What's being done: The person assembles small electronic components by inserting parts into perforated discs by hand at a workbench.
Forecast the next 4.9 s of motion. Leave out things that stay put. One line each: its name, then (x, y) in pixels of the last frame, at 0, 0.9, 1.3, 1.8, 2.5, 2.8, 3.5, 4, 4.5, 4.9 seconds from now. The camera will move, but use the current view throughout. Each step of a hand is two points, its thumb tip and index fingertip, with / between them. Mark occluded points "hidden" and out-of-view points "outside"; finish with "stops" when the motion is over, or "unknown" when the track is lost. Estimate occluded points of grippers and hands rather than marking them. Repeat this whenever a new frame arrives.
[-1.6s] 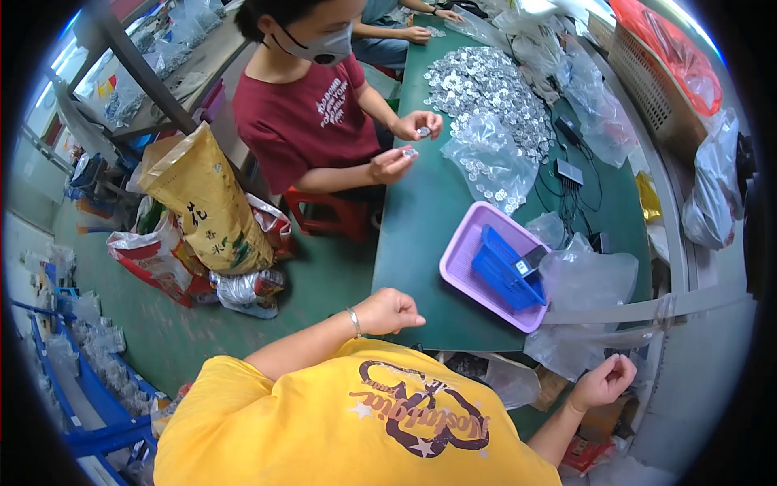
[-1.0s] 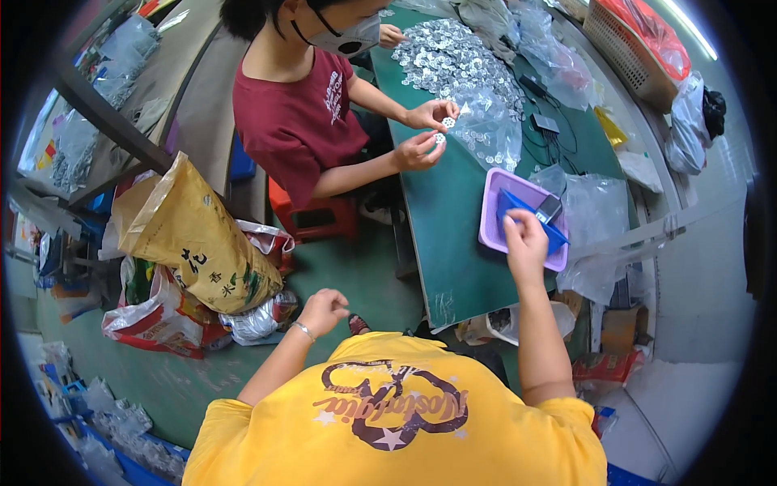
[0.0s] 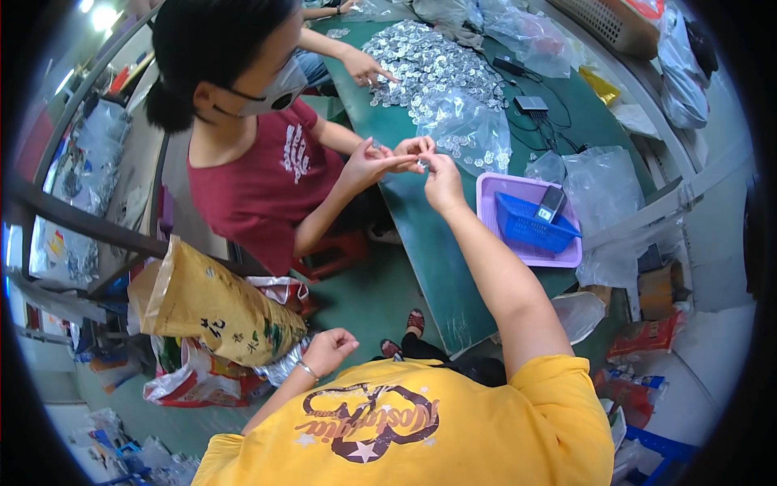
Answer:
clear plastic bag of discs: (467, 130) (470, 126) (473, 138) (498, 156) (498, 148) (484, 149) stops
perforated metal disc: hidden hidden hidden hidden hidden (473, 174) (474, 205) (474, 205) (472, 211) (470, 220)
left hand: (355, 344)/(351, 343) (421, 247)/(422, 244) (445, 158)/(419, 125) (481, 127)/(479, 124) (466, 133)/(467, 125) (446, 163)/(446, 147) (464, 203)/(467, 201) (464, 204)/(468, 199) (467, 205)/(471, 204) (466, 209)/(469, 211)
right hand: (433, 171)/(422, 154) (448, 147)/(436, 125) (497, 168)/(499, 169) (505, 163)/(541, 153) (476, 174)/(477, 173) (472, 179)/(474, 167) (472, 214)/(491, 191) (477, 212)/(494, 194) (474, 219)/(481, 208) (472, 229)/(481, 215)

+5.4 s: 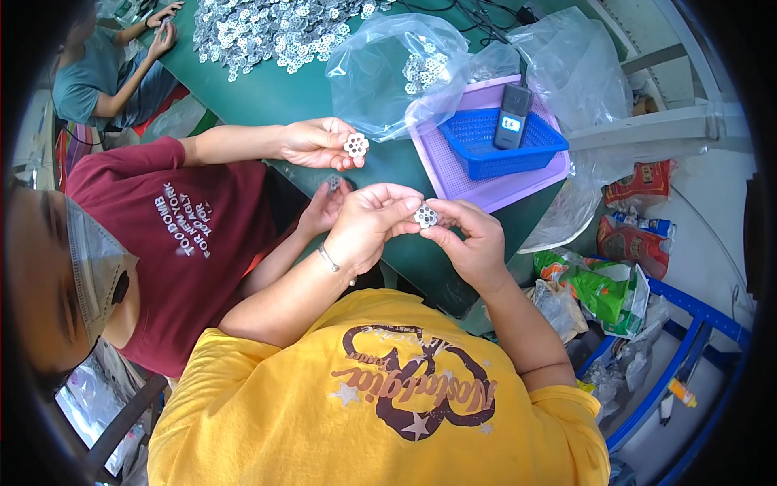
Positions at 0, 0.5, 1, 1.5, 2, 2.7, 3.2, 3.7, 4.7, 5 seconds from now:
perforated metal disc: (426, 217) (432, 226) (444, 217) (443, 224) (431, 228) (433, 228) (435, 226) (421, 210) hidden hidden
left hand: (411, 199)/(419, 197) (422, 217)/(425, 208) (432, 224)/(435, 216) (438, 234)/(443, 218) unknown
right hand: (427, 230)/(431, 203) (441, 225)/(439, 213) (454, 221)/(449, 206) (452, 229)/(446, 217) (443, 232)/(439, 223) (442, 242)/(453, 226) (442, 241)/(470, 205) (430, 210)/(425, 207) (450, 227)/(445, 222) (455, 230)/(450, 225)

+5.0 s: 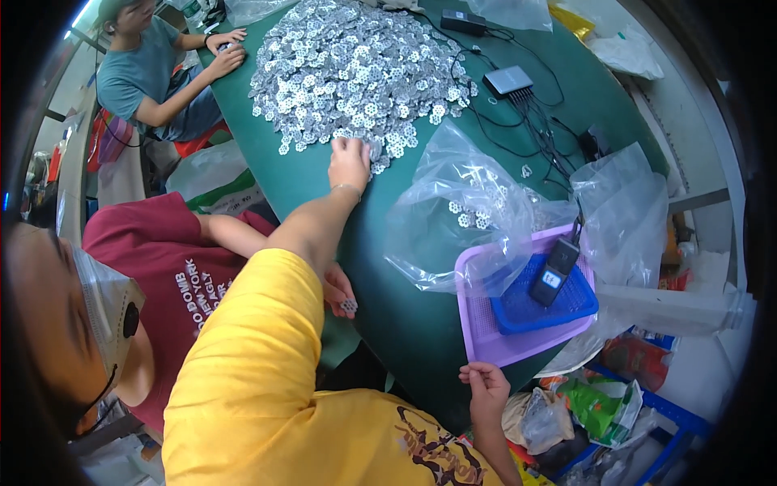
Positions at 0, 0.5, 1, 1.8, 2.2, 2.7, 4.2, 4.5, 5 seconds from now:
perforated metal disc: hidden hidden hidden (441, 402) (458, 407) (463, 406) (454, 406) (452, 409) (451, 416)
handful of perforated metal discs: (348, 137) (337, 150) (354, 181) (421, 385) (430, 412) (435, 413) (422, 420) stops
left hand: (364, 150)/(357, 145) (328, 136)/(343, 129) (344, 160)/(350, 157) (421, 358)/(441, 353) (447, 398)/(453, 394) (449, 403)/(453, 399) (439, 404)/(445, 404) stops
right hand: (473, 369)/(470, 364) (467, 367)/(464, 362) (466, 381)/(462, 376) (446, 404)/(454, 392) (468, 401)/(466, 388) (473, 404)/(471, 392) (459, 410)/(457, 390) (456, 412)/(453, 393) (462, 414)/(464, 408)

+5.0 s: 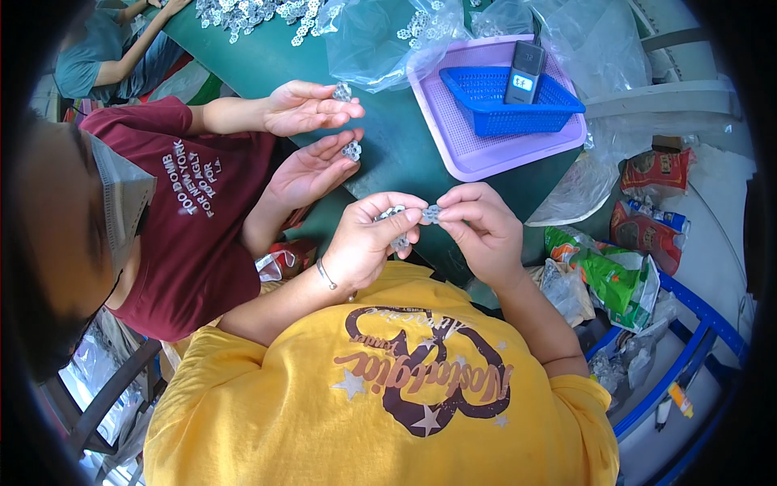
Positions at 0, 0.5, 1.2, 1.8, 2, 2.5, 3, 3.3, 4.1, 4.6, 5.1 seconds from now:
perforated metal disc: (430, 215) (434, 216) (403, 181) hidden hidden hidden (403, 183) stops
handful of perforated metal discs: (396, 231) (392, 228) (359, 232) (359, 226) (351, 227) (359, 213) (382, 221) (386, 221) (375, 210) (342, 194) (317, 169)
perforated metal disc: (342, 92) (342, 92) (342, 92) (385, 139) (387, 137) (400, 167) (414, 206) (423, 203) (401, 184) (350, 168) (318, 139)
left hand: (414, 211)/(421, 207) (408, 210)/(416, 206) (366, 214)/(372, 207) (364, 205)/(372, 199) (358, 206)/(365, 201) (371, 200)/(375, 192) (401, 202)/(406, 203) (405, 200)/(409, 203) (388, 189)/(396, 186) (351, 173)/(360, 166) (320, 148)/(326, 141)
right hand: (446, 219)/(446, 208) (444, 232)/(461, 194) (407, 178)/(410, 172) (391, 155)/(396, 128) (388, 148)/(398, 123) (406, 175)/(392, 178) (418, 220)/(414, 229) (429, 218)/(427, 191) (418, 198)/(409, 174) (381, 180)/(371, 157) (344, 140)/(335, 132)

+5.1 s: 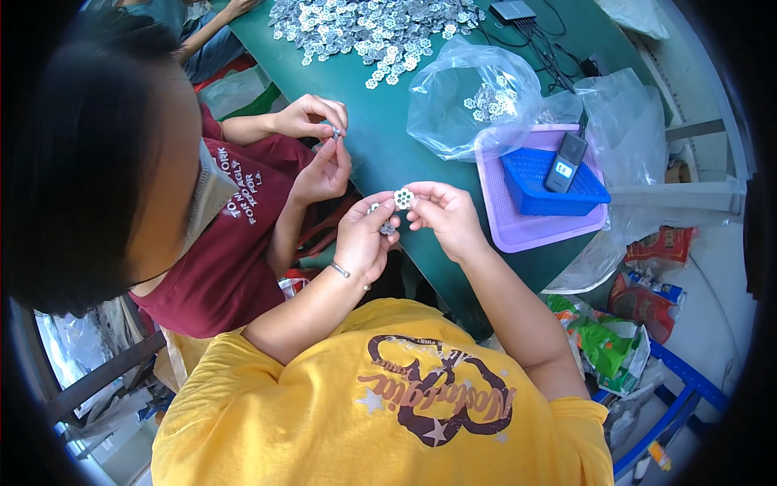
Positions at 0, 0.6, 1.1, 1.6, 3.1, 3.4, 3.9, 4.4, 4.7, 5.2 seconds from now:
handful of perforated metal discs: (382, 220) (381, 213) (386, 214) (384, 201) (382, 207) (382, 210) (398, 210) (415, 223) (424, 235) (425, 235)
perforated metal disc: (404, 199) (395, 188) (403, 185) (403, 178) (414, 171) (416, 168) (417, 205) hidden hidden hidden
left hand: (389, 202)/(395, 196) (383, 186)/(386, 181) (388, 189)/(392, 182) (393, 183)/(394, 177) (384, 180)/(393, 177) (382, 181)/(392, 176) (389, 184)/(409, 173) (407, 194)/(422, 188) (433, 212)/(440, 203) (437, 213)/(443, 209)
right hand: (414, 199)/(404, 189) (403, 193)/(398, 177) (406, 193)/(405, 174) (408, 177)/(403, 176) (424, 172)/(415, 181) (427, 170)/(413, 177) (429, 208)/(433, 183) (445, 228)/(465, 202) (463, 214)/(461, 210) (460, 206)/(453, 202)

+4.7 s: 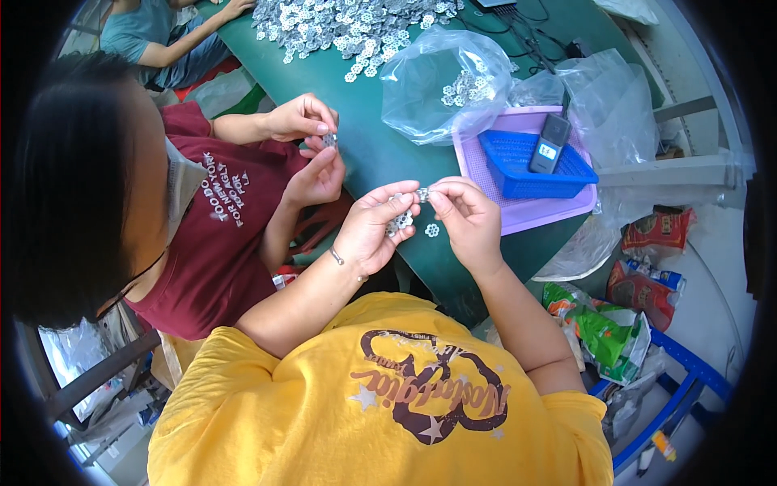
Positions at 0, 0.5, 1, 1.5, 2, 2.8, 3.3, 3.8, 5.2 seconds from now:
handful of perforated metal discs: (398, 219) (399, 219) (400, 224) (399, 219) (396, 202) (391, 202) (388, 202) (387, 208) (413, 217)
perforated metal disc: (422, 194) (421, 192) (421, 192) (416, 186) (406, 168) (400, 166) (398, 163) hidden hidden
perforated metal disc: (329, 140) (329, 140) (329, 140) (329, 140) (329, 140) (329, 140) (329, 140) (329, 140) (437, 186)
left hand: (406, 195)/(414, 186) (409, 195)/(416, 192) (411, 198)/(418, 197) (409, 191)/(417, 193) (401, 171)/(409, 172) (395, 171)/(404, 172) (392, 170)/(399, 170) (390, 179)/(394, 174) (420, 186)/(424, 186)
right hand: (436, 195)/(434, 192) (434, 188)/(427, 185) (433, 187)/(423, 188) (425, 181)/(414, 184) (413, 162)/(405, 167) (408, 159)/(400, 164) (412, 155)/(402, 157) (404, 150)/(401, 127) (449, 192)/(451, 182)

